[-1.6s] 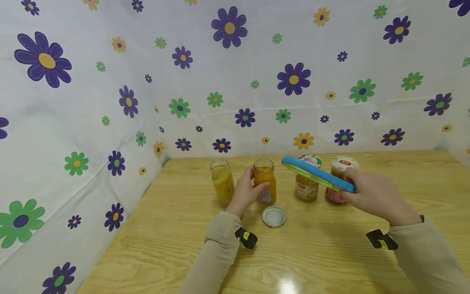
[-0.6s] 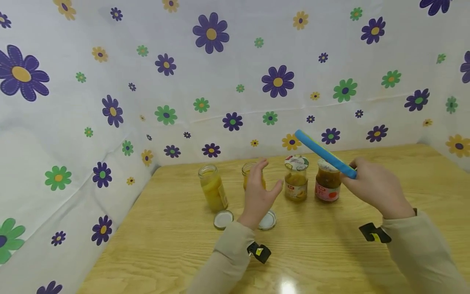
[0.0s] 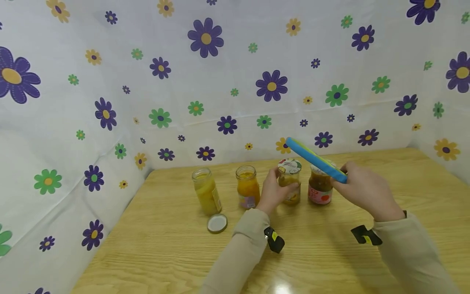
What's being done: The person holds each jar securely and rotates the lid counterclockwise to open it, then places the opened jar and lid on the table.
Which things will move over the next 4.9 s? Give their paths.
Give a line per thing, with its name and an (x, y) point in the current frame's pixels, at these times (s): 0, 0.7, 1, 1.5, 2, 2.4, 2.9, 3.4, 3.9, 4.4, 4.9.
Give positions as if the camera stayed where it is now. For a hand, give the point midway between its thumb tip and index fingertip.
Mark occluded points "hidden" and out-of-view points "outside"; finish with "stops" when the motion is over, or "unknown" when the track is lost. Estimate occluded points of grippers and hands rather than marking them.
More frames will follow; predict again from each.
blue and green jar opener: (319, 161) (315, 166) (310, 171) (305, 177) (303, 179) (302, 179) (302, 181) (302, 182) (303, 185) (308, 191) (308, 193)
glass jar of pale yellow fruit with white label: (290, 185) (290, 204) (287, 210) (288, 212) (280, 201) (278, 200) (279, 202) (280, 204) (281, 207) (284, 217) (284, 218)
white lid with green and yellow fruit print: (289, 166) (289, 185) (286, 191) (286, 193) (281, 175) (279, 175) (280, 176) (279, 178) (280, 180) (285, 189) (286, 190)
left hand: (279, 174) (279, 193) (278, 198) (283, 201) (277, 182) (275, 179) (276, 180) (279, 180) (280, 185) (283, 192) (284, 197)
right hand: (323, 178) (321, 180) (317, 182) (317, 180) (315, 182) (314, 183) (321, 184) stops

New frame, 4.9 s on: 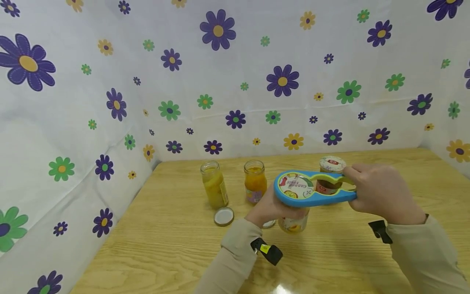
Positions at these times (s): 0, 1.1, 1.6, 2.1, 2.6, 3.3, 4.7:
blue and green jar opener: (318, 189) (323, 179) (317, 184) (317, 185) (339, 177) (339, 210) (338, 209)
glass jar of pale yellow fruit with white label: (293, 214) (299, 204) (294, 203) (296, 205) (298, 199) (302, 180) (300, 177)
white lid with green and yellow fruit print: (296, 186) hidden hidden hidden (312, 174) (312, 208) (308, 215)
left hand: (294, 193) (296, 193) (294, 190) (294, 190) (291, 190) (293, 177) (291, 173)
right hand: (334, 182) (339, 189) (333, 193) (332, 194) (353, 192) (343, 213) (343, 209)

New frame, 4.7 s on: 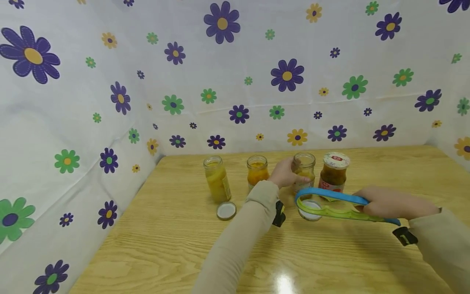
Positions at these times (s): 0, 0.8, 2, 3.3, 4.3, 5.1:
blue and green jar opener: (341, 206) (364, 155) (379, 146) (316, 185) (309, 198) (301, 199)
glass jar of dark fruit with pink label: (333, 176) (333, 176) (339, 177) (294, 220) (289, 220) (283, 219)
white lid with red logo: (336, 159) (336, 159) (339, 160) (293, 202) (288, 198) (281, 196)
left hand: (294, 170) (293, 168) (324, 159) (289, 197) (281, 200) (284, 198)
right hand: (346, 205) (371, 174) (383, 168) (337, 186) (323, 190) (322, 195)

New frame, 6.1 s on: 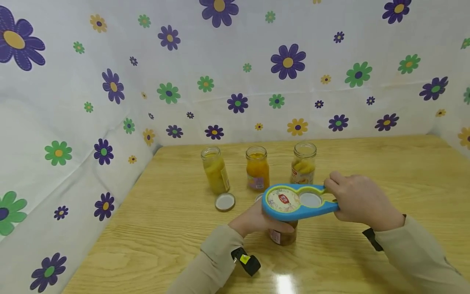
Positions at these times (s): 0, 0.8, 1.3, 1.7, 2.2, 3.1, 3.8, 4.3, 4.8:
blue and green jar opener: (304, 202) (305, 191) (303, 192) (302, 194) (304, 193) (367, 167) (390, 161) (396, 160) (390, 170)
glass jar of dark fruit with pink label: (283, 223) (280, 216) (277, 215) (277, 216) (278, 214) (312, 218) (348, 190) (351, 174) (353, 170)
white lid with red logo: (283, 199) hidden hidden hidden hidden (338, 163) (362, 154) (368, 152) (363, 162)
left hand: (284, 207) (281, 205) (274, 203) (264, 201) (267, 200) (296, 206) (331, 182) (333, 167) (325, 183)
right hand: (321, 194) (322, 198) (319, 199) (315, 199) (318, 198) (383, 182) (403, 180) (409, 179) (402, 185)

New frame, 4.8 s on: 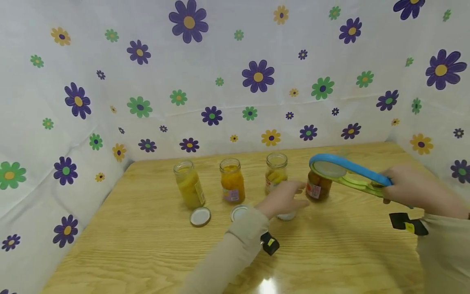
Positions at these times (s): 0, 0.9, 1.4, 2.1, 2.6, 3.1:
blue and green jar opener: (352, 176) (342, 211) (344, 210) (346, 214) (363, 156) (359, 168)
white lid with red logo: (329, 169) (317, 203) (320, 204) (321, 211) stops
left hand: (296, 190) (255, 229) (255, 230) (252, 229) (251, 228) (247, 224)
right hand: (363, 189) (346, 213) (351, 214) (355, 213) (357, 174) (357, 183)

